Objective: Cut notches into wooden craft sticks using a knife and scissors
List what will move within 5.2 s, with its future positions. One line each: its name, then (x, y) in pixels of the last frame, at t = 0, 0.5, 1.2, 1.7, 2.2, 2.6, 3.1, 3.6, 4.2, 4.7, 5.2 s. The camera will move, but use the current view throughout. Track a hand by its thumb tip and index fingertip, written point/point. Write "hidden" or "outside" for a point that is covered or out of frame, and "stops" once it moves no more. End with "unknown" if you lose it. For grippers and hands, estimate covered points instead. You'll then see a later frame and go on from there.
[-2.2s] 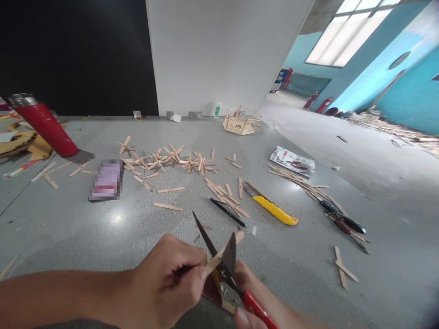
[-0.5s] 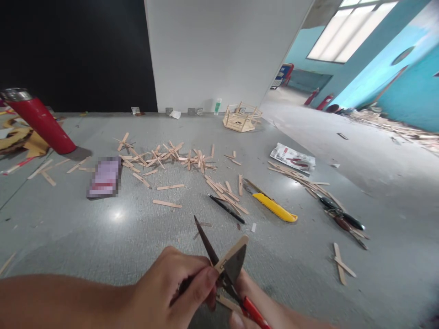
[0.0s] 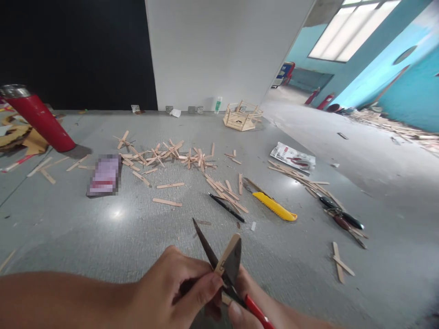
scissors with red and yellow handles: (228, 288) (228, 282) (227, 277) (226, 272) (223, 277) (226, 277) (227, 283) (228, 283) (227, 280) (222, 267) (217, 229)
notched wooden craft stick: (223, 261) (221, 259) (221, 254) (219, 252) (216, 258) (217, 257) (218, 258) (219, 258) (217, 258) (207, 240) (220, 249)
left hand: (222, 274)/(219, 319) (227, 268)/(216, 319) (220, 264)/(193, 303) (214, 260)/(194, 302) (215, 265)/(181, 300) (221, 264)/(202, 307) (224, 271)/(218, 316) (228, 276)/(216, 322) (228, 277)/(213, 320) (214, 252)/(202, 293) (211, 248)/(201, 256)
right hand: (224, 312)/(214, 309) (230, 315)/(216, 305) outside/(197, 282) outside/(200, 276) outside/(206, 310) (230, 319)/(202, 291) (227, 304)/(213, 303) (222, 299)/(217, 313) (219, 297)/(215, 307) (245, 308)/(210, 294) (222, 236)/(219, 228)

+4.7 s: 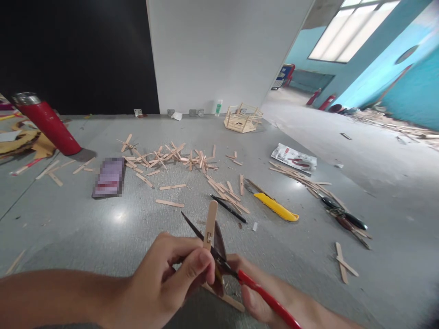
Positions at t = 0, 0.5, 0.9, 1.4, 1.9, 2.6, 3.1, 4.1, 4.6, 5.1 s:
scissors with red and yellow handles: (223, 264) (218, 229) (213, 228) stops
notched wooden craft stick: (209, 238) (221, 247) (220, 244) (220, 252) (214, 250) (215, 252) (212, 260) (213, 243) (221, 235) (214, 217)
left hand: (215, 248)/(204, 288) (212, 245)/(203, 254) (198, 239)/(209, 229) (215, 247)/(195, 272) (212, 241)/(190, 266) (209, 248)/(193, 270) (212, 256)/(194, 277) (212, 229)/(200, 258) (222, 237)/(211, 248) (216, 222)/(206, 253)
right hand: (245, 301)/(212, 291) (224, 236)/(221, 228) (236, 249)/(227, 246) (233, 255)/(221, 250) (228, 266)/(213, 257) (222, 258)/(212, 243) (221, 259)/(208, 233) (230, 244)/(244, 217) (237, 233)/(234, 225) (225, 248)/(209, 238)

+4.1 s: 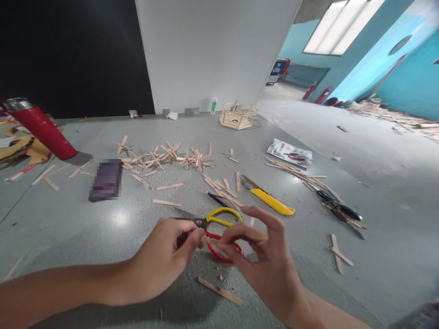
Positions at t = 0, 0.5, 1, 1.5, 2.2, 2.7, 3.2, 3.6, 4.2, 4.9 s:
scissors with red and yellow handles: (208, 226) (208, 226) (209, 229) (216, 215) (228, 247) (221, 261) (221, 265) (224, 270) (223, 275) (218, 274)
notched wooden craft stick: (209, 240) (216, 231) (207, 215) (200, 215) (202, 212) (208, 230) (215, 249) (220, 253) (216, 255) (209, 253)
left hand: (207, 227)/(196, 255) (216, 233)/(206, 245) (209, 220)/(200, 250) (201, 228)/(203, 252) (201, 225)/(193, 255) unknown
right hand: (225, 241)/(238, 214) (232, 229)/(229, 222) (222, 244)/(207, 235) (220, 230)/(224, 223) (253, 294)/(209, 258) (239, 319)/(204, 268) (221, 292)/(202, 290) (224, 293)/(214, 288) (219, 298)/(224, 306) (216, 290)/outside

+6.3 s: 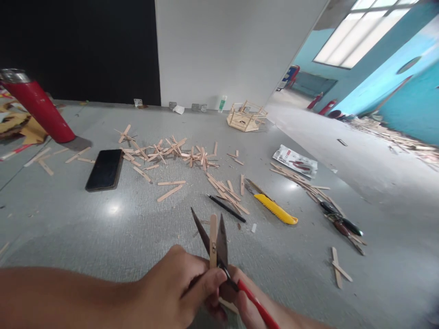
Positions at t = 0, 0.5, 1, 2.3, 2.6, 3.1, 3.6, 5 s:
scissors with red and yellow handles: (225, 274) (229, 266) hidden (222, 239) stops
notched wooden craft stick: (213, 249) (217, 245) (200, 232) (218, 258) (216, 258) (213, 262) (212, 267) (224, 255)
left hand: (229, 273)/(217, 322) (228, 264)/(219, 320) (212, 250)/(203, 296) (222, 251)/(203, 288) (218, 240)/(204, 278) (222, 242)/(203, 278) (220, 250)/(201, 290) (223, 240)/(219, 272)
right hand: (239, 305)/(219, 306) (259, 282)/(235, 320) unknown

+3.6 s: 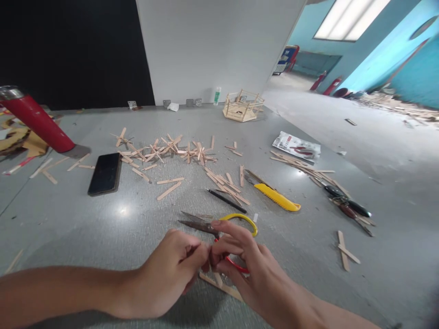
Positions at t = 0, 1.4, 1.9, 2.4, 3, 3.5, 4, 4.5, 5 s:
scissors with red and yellow handles: (217, 231) (217, 231) (218, 233) (238, 205) (232, 235) (229, 252) (226, 267) (225, 271) (221, 271)
notched wooden craft stick: (210, 259) (220, 246) (212, 223) (203, 216) (195, 206) (212, 234) (215, 238) (213, 244) (212, 241)
left hand: (217, 241)/(201, 281) (217, 232)/(215, 263) (213, 229)/(204, 249) (204, 222)/(197, 244) (190, 210)/(195, 236) (213, 240)/(198, 274) (215, 248)/(205, 282) (218, 253)/(211, 289) (218, 252)/(212, 294)
right hand: (225, 252)/(211, 229) (241, 247)/(222, 251) (237, 243)/(222, 239) (260, 219)/(250, 217) (241, 274)/(214, 250) unknown

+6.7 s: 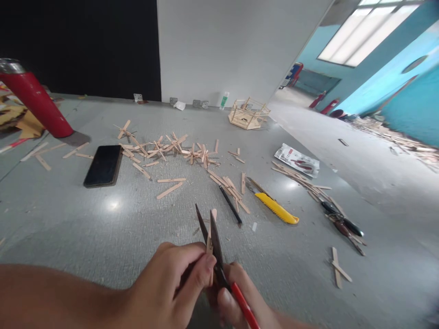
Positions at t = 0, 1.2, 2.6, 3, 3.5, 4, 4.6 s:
scissors with red and yellow handles: (222, 274) (223, 270) (227, 281) (227, 282) (221, 272) (204, 236) (207, 239)
notched wooden craft stick: (210, 245) (215, 241) (219, 256) (219, 256) (213, 242) (212, 231) (219, 256)
left hand: (216, 259)/(199, 298) (216, 251)/(204, 290) (217, 271)/(212, 312) (220, 273)/(211, 313) (213, 252)/(200, 287) (210, 236)/(184, 270) (215, 266)/(206, 292)
right hand: (219, 301)/(220, 308) (229, 309)/(206, 291) (222, 326)/(211, 304) (219, 311)/(218, 312) (228, 308)/(198, 298) (219, 244)/(211, 231) (233, 256)/(221, 258)

